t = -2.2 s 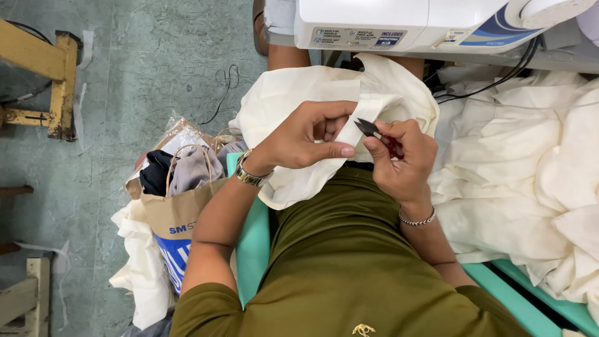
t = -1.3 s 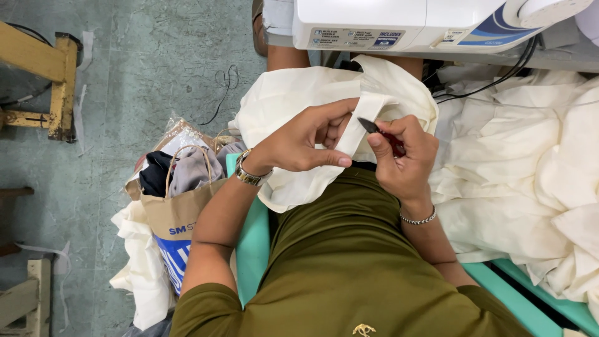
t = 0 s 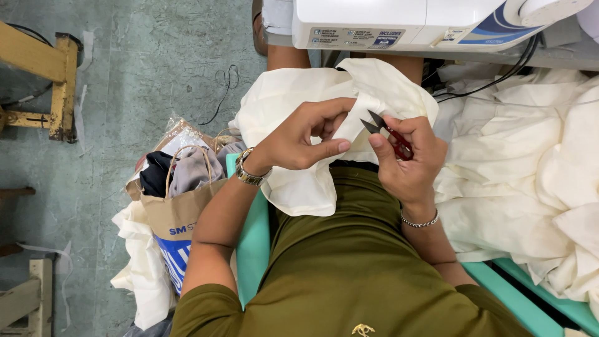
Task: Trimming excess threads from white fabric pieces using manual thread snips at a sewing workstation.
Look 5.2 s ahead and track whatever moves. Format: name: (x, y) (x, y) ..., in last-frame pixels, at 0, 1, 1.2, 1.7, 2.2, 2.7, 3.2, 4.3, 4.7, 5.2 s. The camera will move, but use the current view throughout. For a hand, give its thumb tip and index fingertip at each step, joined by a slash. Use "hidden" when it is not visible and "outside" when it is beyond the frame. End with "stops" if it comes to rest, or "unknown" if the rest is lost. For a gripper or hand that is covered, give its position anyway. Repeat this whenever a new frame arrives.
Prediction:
red-handled thread snips: (389, 136) (397, 134) (401, 134) (395, 134) (397, 133) (395, 136) (391, 136) (357, 170) (390, 144) (405, 138)
left hand: (349, 142)/(370, 108) (343, 150)/(372, 103) (342, 152)/(372, 102) (342, 159)/(372, 105) (339, 162)/(370, 107) (340, 166)/(370, 108) (337, 167)/(368, 111) (352, 133)/(352, 132) (349, 137)/(368, 121) (347, 113)/(354, 116)
right hand: (375, 129)/(386, 123) (386, 130)/(393, 124) (389, 127)/(397, 125) (383, 128)/(391, 124) (386, 129)/(394, 124) (381, 130)/(392, 125) (376, 132)/(389, 126) (330, 163)/(345, 163) (367, 132)/(377, 124) (385, 121)/(390, 123)

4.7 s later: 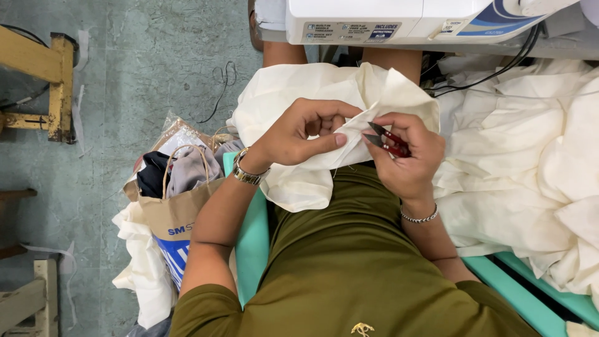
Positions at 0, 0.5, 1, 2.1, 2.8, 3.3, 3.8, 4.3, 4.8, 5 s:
red-handled thread snips: (387, 140) (403, 134) (409, 137) (389, 131) (432, 132) (364, 177) (407, 145) (387, 135) stops
white fabric garment: (332, 122) (328, 120) (325, 120) (326, 121) (323, 117) (321, 120) stops
left hand: (346, 134)/(365, 118) (343, 110)/(350, 113) (342, 111)/(353, 113) (346, 117)/(359, 115) (354, 172)/(359, 191) (351, 127)/(349, 123) (349, 129)/(355, 82) (353, 140)/(362, 89) (353, 141)/(362, 90) (352, 143)/(363, 94)
right hand: (364, 128)/(374, 120) (382, 117)/(388, 119) (385, 131)/(395, 124) (370, 129)/(382, 123) (404, 102)/(423, 125) (339, 165)/(350, 163) (399, 159)/(395, 144) (368, 136)/(380, 127) (373, 139)/(383, 134) (370, 140)/(379, 136)

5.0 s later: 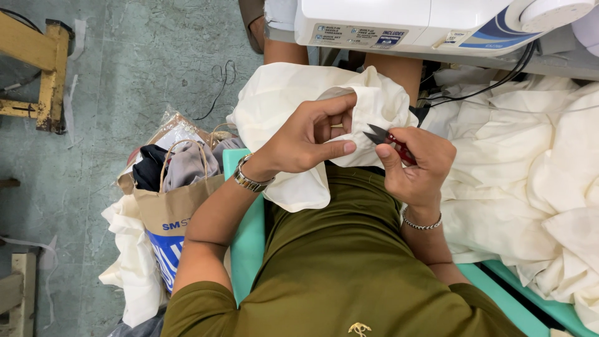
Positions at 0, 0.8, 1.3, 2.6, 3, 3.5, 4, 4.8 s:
red-handled thread snips: (392, 142) (384, 150) (388, 146) (388, 142) (393, 140) (386, 142) (383, 145) (372, 160)
left hand: (356, 145)/(369, 98) (356, 173)/(370, 123) (351, 125)/(346, 121) (358, 154)/(353, 146) (354, 156)/(349, 140) (352, 162)/(357, 138) (353, 169)/(345, 139) (356, 141)/(353, 110)
right hand: (374, 142)/(383, 139) (362, 140)/(373, 143) (376, 151)/(378, 142) (369, 140)/(381, 134) (373, 141)/(385, 130) (368, 140)/(375, 136) (358, 145)/(373, 140) (356, 155)/(363, 161)

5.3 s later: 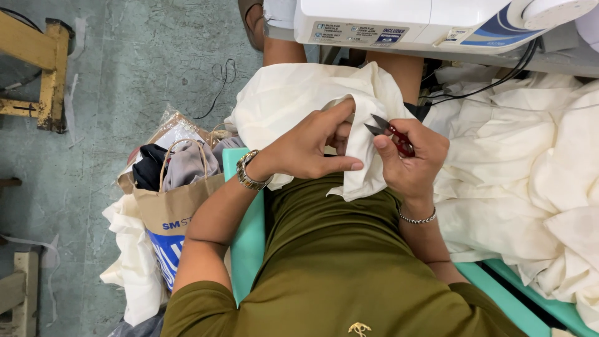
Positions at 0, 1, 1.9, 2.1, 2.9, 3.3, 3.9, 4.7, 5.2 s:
red-handled thread snips: (393, 135) (376, 155) (376, 142) (378, 144) (389, 137) (391, 138) (381, 149) (385, 141) (381, 140)
left hand: (355, 158)/(357, 125) (355, 130)/(340, 135) (354, 150)/(338, 138) (355, 155)/(342, 140) (352, 177)/(360, 129) (348, 179)/(369, 113) (348, 189)/(371, 112) (358, 148)/(347, 135) (357, 150)/(352, 135)
right hand: (376, 134)/(385, 134) (358, 148)/(367, 150) (361, 139)/(365, 143) (364, 137)/(366, 147) (377, 134)/(385, 131) (380, 135)/(389, 132) (358, 138)/(371, 145) (373, 135)/(376, 139) (367, 134)/(371, 143)

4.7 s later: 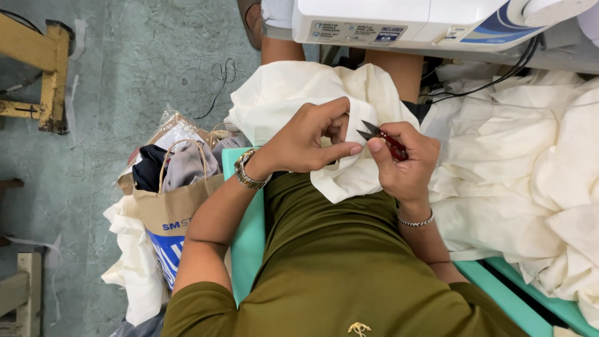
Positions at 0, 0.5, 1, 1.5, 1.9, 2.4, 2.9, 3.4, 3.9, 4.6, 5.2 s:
red-handled thread snips: (385, 140) (380, 140) (387, 140) (395, 133) (392, 137) (377, 143) (384, 147) (358, 154) (353, 159) (380, 138) (376, 143)
left hand: (357, 148)/(346, 135) (356, 150)/(350, 135) (350, 159)/(360, 105) (347, 174)/(369, 126) (347, 177)/(370, 124) (336, 210)/(381, 126) (334, 158)/(377, 134) (359, 120)/(356, 124) (354, 119)/(343, 114) (354, 142)/(348, 126) (358, 154)/(362, 131)
right hand: (372, 134)/(375, 139) (366, 134)/(370, 142) (376, 136)/(377, 144) (388, 125)/(385, 134) (379, 130)/(381, 138) (358, 134)/(371, 138) (365, 136)/(380, 148) (347, 150)/(358, 155) (334, 157)/(347, 156) (364, 138)/(374, 137) (362, 144)/(369, 144)

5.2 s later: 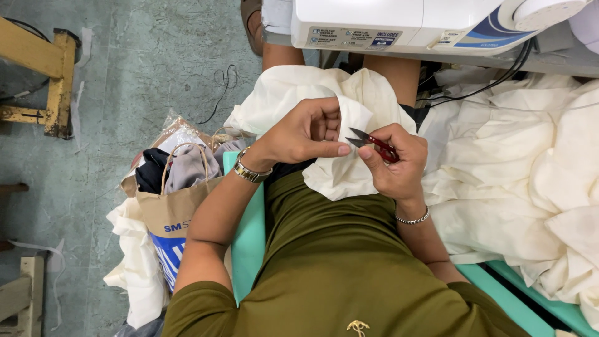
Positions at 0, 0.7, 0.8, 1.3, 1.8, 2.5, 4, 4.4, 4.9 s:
red-handled thread snips: (374, 143) (375, 146) (375, 144) (386, 136) (384, 138) (382, 141) (388, 142) (378, 144) (381, 150)
left hand: (357, 153)/(360, 132) (349, 153)/(355, 130) (350, 153)/(358, 126) (342, 170)/(365, 114) (344, 174)/(362, 136) (353, 146)/(341, 147) (353, 151)/(340, 152) (355, 147)/(337, 151) (355, 140)/(362, 136)
right hand: (360, 145)/(368, 144) (363, 142)/(368, 147) (361, 144)/(368, 146) (374, 134)/(378, 138) (373, 131)/(378, 142) (369, 136)/(375, 144) (387, 151)/(376, 138) (363, 142)/(372, 146) (351, 150)/(379, 145)

